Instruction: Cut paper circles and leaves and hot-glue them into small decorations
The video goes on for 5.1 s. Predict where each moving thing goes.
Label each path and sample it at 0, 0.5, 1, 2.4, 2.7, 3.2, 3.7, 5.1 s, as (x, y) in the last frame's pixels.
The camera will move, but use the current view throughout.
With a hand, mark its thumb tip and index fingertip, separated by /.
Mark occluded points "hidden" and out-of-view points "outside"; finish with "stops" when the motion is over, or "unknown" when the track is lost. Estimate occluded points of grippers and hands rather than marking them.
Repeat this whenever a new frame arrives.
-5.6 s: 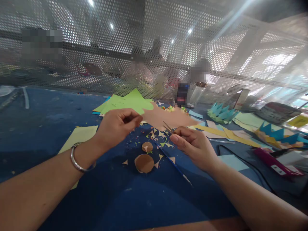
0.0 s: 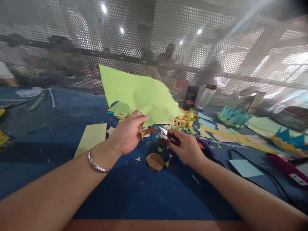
small metal snips: (167, 134) (182, 125) (183, 125) (184, 127) (187, 126) (184, 127) (174, 130) (176, 127)
green paper sheet: (139, 98) (158, 110) (162, 119) (159, 112) (160, 115) (159, 121) (151, 116) (157, 122)
small brown cardboard circle: (163, 143) (168, 133) (169, 133) (166, 128) (168, 129) (168, 130) (158, 120) (168, 128)
left hand: (151, 115)/(140, 121) (163, 129)/(157, 129) (165, 132)/(161, 129) (170, 129)/(159, 129) (175, 131)/(169, 131) (171, 130)/(171, 127) (160, 120)/(158, 117) (170, 127)/(169, 122)
right hand: (168, 141)/(167, 138) (175, 131)/(177, 131) (176, 131)/(178, 132) (173, 131)/(179, 136) (174, 130)/(181, 134) (173, 132)/(180, 136) (173, 131)/(175, 143) (178, 129)/(178, 146)

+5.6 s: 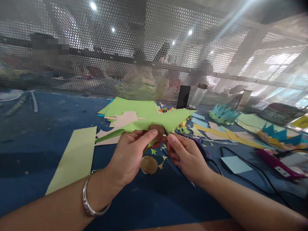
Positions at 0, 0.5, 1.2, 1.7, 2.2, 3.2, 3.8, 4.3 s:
green paper sheet: (152, 122) (155, 123) (148, 123) (153, 120) (153, 120) (168, 126) (169, 128) (163, 128)
left hand: (162, 130)/(164, 130) (161, 130)/(163, 130) (159, 131)/(162, 136) (159, 130)/(158, 132) (157, 129)/(157, 129) (162, 136)/(161, 137) (162, 135)/(160, 137) (160, 134)/(161, 134)
right hand: (168, 135)/(171, 152) (169, 134)/(165, 147) (168, 135)/(175, 151) (169, 135)/(175, 152) (168, 135)/(172, 151) (168, 135)/(173, 152) (168, 136)/(174, 153) (168, 136)/(175, 153)

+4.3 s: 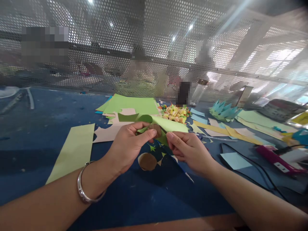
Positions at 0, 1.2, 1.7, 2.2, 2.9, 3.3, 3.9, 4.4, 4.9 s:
green paper sheet: (161, 124) (163, 128) (165, 127) (166, 126) (167, 128) stops
small brown cardboard circle: (155, 132) (154, 132) (155, 132) (155, 134) (156, 136) (156, 135) (156, 136) (156, 136) (155, 139)
left hand: (158, 130)/(159, 131) (159, 133)/(160, 135) (159, 133)/(161, 137) (160, 136)/(160, 137) (162, 139)/(161, 137) (162, 140)/(163, 135) (162, 141)/(163, 138) (161, 140)/(163, 141) (161, 140)/(160, 146)
right hand: (166, 133)/(174, 149) (169, 137)/(182, 150) (171, 137)/(185, 148) (170, 138)/(185, 148) (170, 139)/(186, 149) (170, 139)/(181, 149) (170, 140)/(184, 150) (169, 140)/(184, 151) (169, 142)/(181, 152)

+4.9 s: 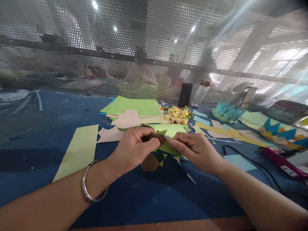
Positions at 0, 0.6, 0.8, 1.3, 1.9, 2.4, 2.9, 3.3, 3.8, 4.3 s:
small metal snips: (168, 139) (168, 141) (168, 141) (173, 140) (176, 134) (172, 149) stops
green paper sheet: (167, 131) (167, 131) (167, 131) (166, 133) (158, 126) (141, 106) (118, 115) stops
large brown cardboard circle: (150, 163) (150, 163) (150, 163) (150, 163) (150, 163) (150, 163) (150, 163) (148, 161) (141, 143) (141, 141)
small brown cardboard circle: (157, 139) (155, 141) (155, 141) (154, 147) (153, 163) (153, 163) (153, 163) (155, 162) (146, 142) (145, 141)
left hand: (163, 140)/(162, 146) (159, 145)/(152, 152) (159, 146)/(152, 153) (155, 154)/(151, 159) (148, 122)/(149, 138) (136, 103)/(133, 115) (141, 115)/(141, 118) (158, 172)/(160, 150) (151, 147)/(153, 133) (148, 146)/(150, 134)
right hand: (170, 142)/(183, 153) (168, 145)/(180, 154) (168, 146)/(181, 155) (170, 143)/(185, 152) (174, 141)/(186, 146) (164, 152)/(176, 157) (169, 154)/(181, 159) (172, 152)/(183, 157) stops

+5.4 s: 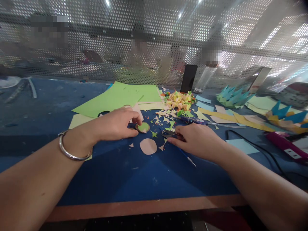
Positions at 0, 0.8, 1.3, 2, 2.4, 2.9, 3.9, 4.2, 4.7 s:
pink paper circle: (148, 146) (148, 146) (148, 146) (152, 133) (154, 127) (156, 129) (164, 126) stops
left hand: (138, 132)/(140, 127) (143, 133)/(144, 132) (150, 136)/(147, 134) (155, 130)/(155, 130) (159, 124)/(154, 123) (162, 126)/(153, 125) (166, 124)/(166, 128) (168, 126)/(168, 128) (166, 124)/(164, 128)
right hand: (170, 138)/(183, 142) (170, 138)/(183, 141) (171, 137)/(183, 141) (173, 133)/(185, 137) (175, 127)/(184, 127) (169, 135)/(164, 134) (171, 130)/(170, 133) (169, 129)/(172, 133) (166, 128)/(170, 129)

